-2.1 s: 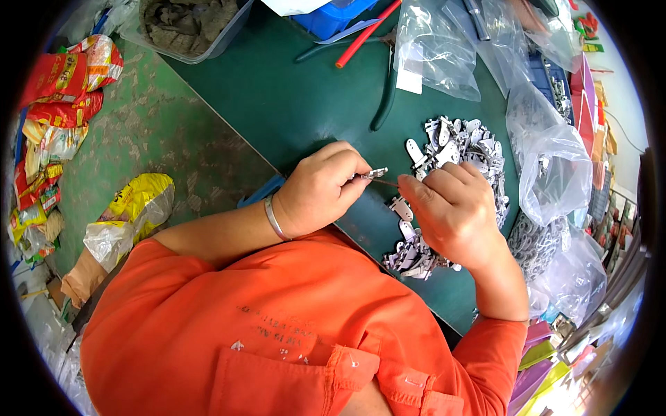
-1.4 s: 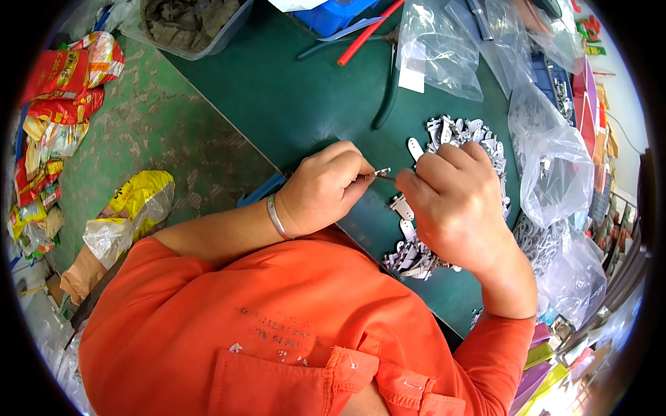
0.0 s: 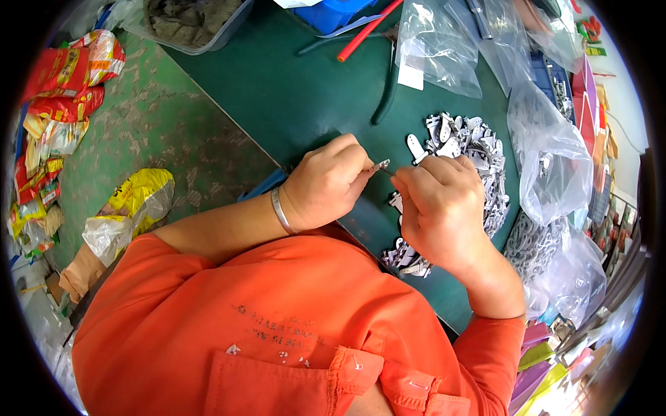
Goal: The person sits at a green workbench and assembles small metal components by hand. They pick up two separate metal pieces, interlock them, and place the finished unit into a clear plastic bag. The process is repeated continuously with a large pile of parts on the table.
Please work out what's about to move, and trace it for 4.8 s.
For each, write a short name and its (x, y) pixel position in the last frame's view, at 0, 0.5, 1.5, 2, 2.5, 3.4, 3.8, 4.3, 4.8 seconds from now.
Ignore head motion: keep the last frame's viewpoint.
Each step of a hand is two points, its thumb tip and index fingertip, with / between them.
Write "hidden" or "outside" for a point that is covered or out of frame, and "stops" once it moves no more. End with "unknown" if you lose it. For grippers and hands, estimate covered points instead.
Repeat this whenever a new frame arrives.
thin metal pin tool: (388, 173) (389, 169) (390, 161) (391, 168) (390, 175) (388, 186) (386, 184) stops
right hand: (409, 192)/(409, 186) (412, 189)/(416, 189) (404, 170)/(412, 162) (402, 174)/(415, 173) (388, 180)/(388, 179) (404, 196)/(416, 195) (393, 194)/(411, 199) (393, 185)/(406, 191) (390, 194)/(398, 202)

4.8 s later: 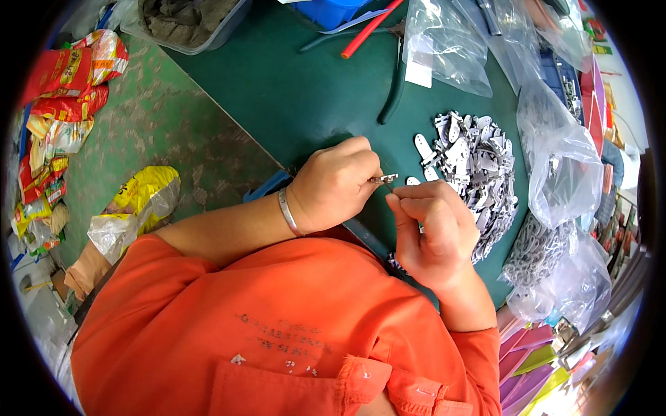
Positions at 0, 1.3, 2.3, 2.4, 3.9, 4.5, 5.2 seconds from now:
thin metal pin tool: (389, 189) hidden hidden hidden hidden (428, 71) hidden
right hand: (397, 197)/(405, 207) (395, 198)/(397, 204) (382, 201)/(392, 191) (380, 203)/(388, 193) (389, 216)/(397, 210) (440, 84)/(452, 78) (386, 193)/(390, 175)

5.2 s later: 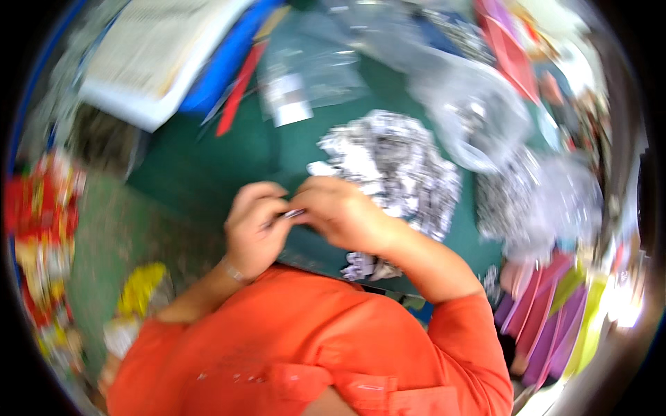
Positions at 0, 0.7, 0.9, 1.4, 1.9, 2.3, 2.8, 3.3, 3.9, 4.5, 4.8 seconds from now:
silver metal hinge: (292, 214) (241, 208) (241, 205) (293, 215) (355, 225) (360, 230) (354, 231) (348, 238) hidden hidden hidden
silver metal hinge: hidden hidden hidden hidden hidden (407, 226) (410, 237) (409, 248) (385, 260) (358, 221) (354, 212)
silver metal hinge: hidden hidden hidden hidden hidden hidden hidden hidden hidden (390, 208) (394, 222)
left hand: (284, 213)/(282, 204) (260, 193)/(253, 197) (261, 192)/(254, 195) (256, 189)/(257, 188) (328, 159)/(383, 187) (344, 164)/(391, 191) (358, 191)/(382, 203) (365, 202)/(378, 208) (375, 259)/(383, 250) (360, 223)/(357, 218) (367, 217)/(374, 217)
right hand: (301, 223)/(295, 209) (559, 248)/(556, 248) (538, 238)/(540, 232) (545, 238)/(551, 235) (413, 242)/(407, 229) (414, 229)/(413, 220) (412, 235)/(405, 230) (386, 251)/(388, 248) (368, 257)/(375, 240) (388, 207)/(402, 199) (404, 232)/(407, 223)

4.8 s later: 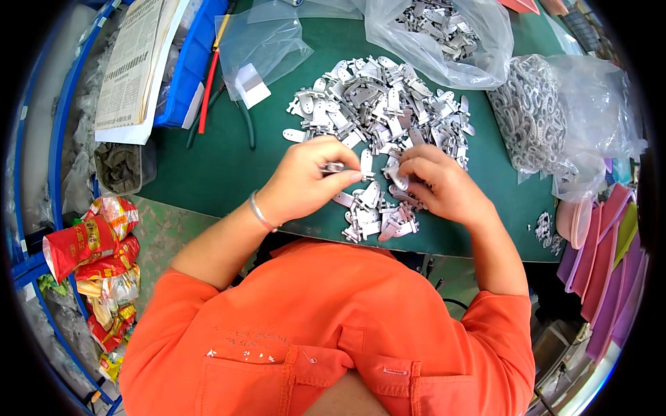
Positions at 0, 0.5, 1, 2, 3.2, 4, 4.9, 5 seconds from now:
silver metal hinge: (333, 167) (333, 175) (333, 184) (315, 185) hidden hidden hidden hidden
silver metal hinge: (366, 164) (362, 176) (377, 189) (331, 185) hidden hidden hidden hidden
silver metal hinge: (395, 174) (390, 171) (398, 187) (415, 182) hidden hidden hidden hidden
silver metal hinge: hidden hidden hidden hidden hidden (387, 175) (399, 169) (392, 164)
left hand: (349, 170)/(357, 168) (351, 172)/(360, 166) (357, 190)/(360, 183) (315, 177)/(341, 163) (309, 178)/(294, 164) (300, 172)/(302, 156) (279, 159)/(293, 139) (283, 159)/(295, 136)
right hand: (411, 183)/(409, 171) (395, 184)/(404, 176) (399, 195)/(408, 186) (428, 202)/(407, 159) (395, 174)/(404, 157) (390, 181)/(389, 171) (404, 166)/(400, 159) (397, 169)/(398, 160)

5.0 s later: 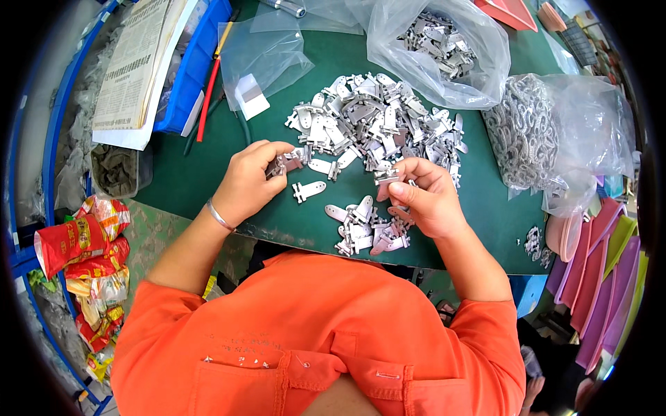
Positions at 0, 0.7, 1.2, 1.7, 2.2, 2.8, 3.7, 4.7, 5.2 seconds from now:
silver metal hinge: (386, 181) (382, 195) (410, 194) hidden hidden hidden hidden hidden hidden
silver metal hinge: (309, 190) (356, 196) (320, 189) hidden hidden hidden hidden hidden hidden
silver metal hinge: hidden hidden hidden hidden (364, 165) (371, 169) (385, 177) hidden hidden
left hand: (280, 172)/(292, 149) (334, 199)/(339, 193) (301, 201)/(316, 172) (322, 180)/(325, 164) (331, 177)/(334, 169) (333, 171)/(341, 162) (339, 184)/(341, 174) (378, 182)/(382, 175) (314, 196)/(311, 180)
right hand: (391, 187)/(392, 177) (384, 202)/(383, 190) (423, 199)/(410, 173) (355, 172)/(348, 166) (370, 180)/(381, 176) (374, 167)/(376, 166) (382, 186)/(379, 174) (391, 144)/(362, 141) (412, 115)/(415, 101)

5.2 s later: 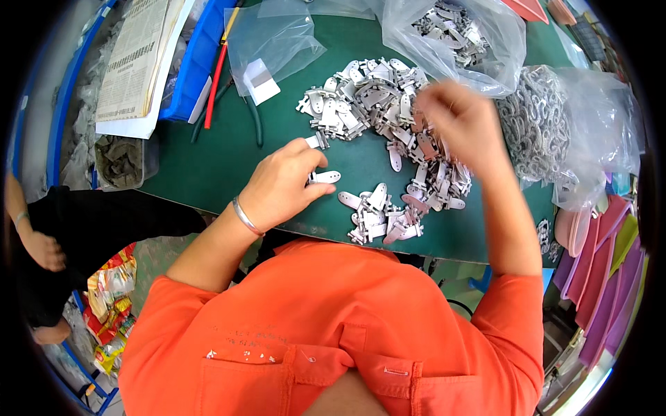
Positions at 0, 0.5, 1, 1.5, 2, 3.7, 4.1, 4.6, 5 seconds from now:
silver metal hinge: (325, 178) (342, 170) (339, 161) (360, 166) (366, 175) hidden hidden hidden hidden
silver metal hinge: hidden hidden (395, 158) (387, 171) (390, 178) hidden hidden hidden hidden
left hand: (326, 182)/(324, 166) (337, 170)/(336, 152) (334, 166)/(340, 152) (343, 175)/(346, 153) (343, 180)/(342, 160) (358, 204)/(382, 194) (375, 189)/(390, 174) (400, 203)/(408, 189) (398, 201)/(409, 179)
right hand: (428, 101)/(431, 87) (408, 162)/(408, 155) (408, 167)/(398, 152) (385, 183)/(384, 165) (388, 186)/(388, 173) (586, 186)/(592, 184) (488, 194)/(504, 162) (455, 204)/(453, 185) (453, 189)/(457, 182)

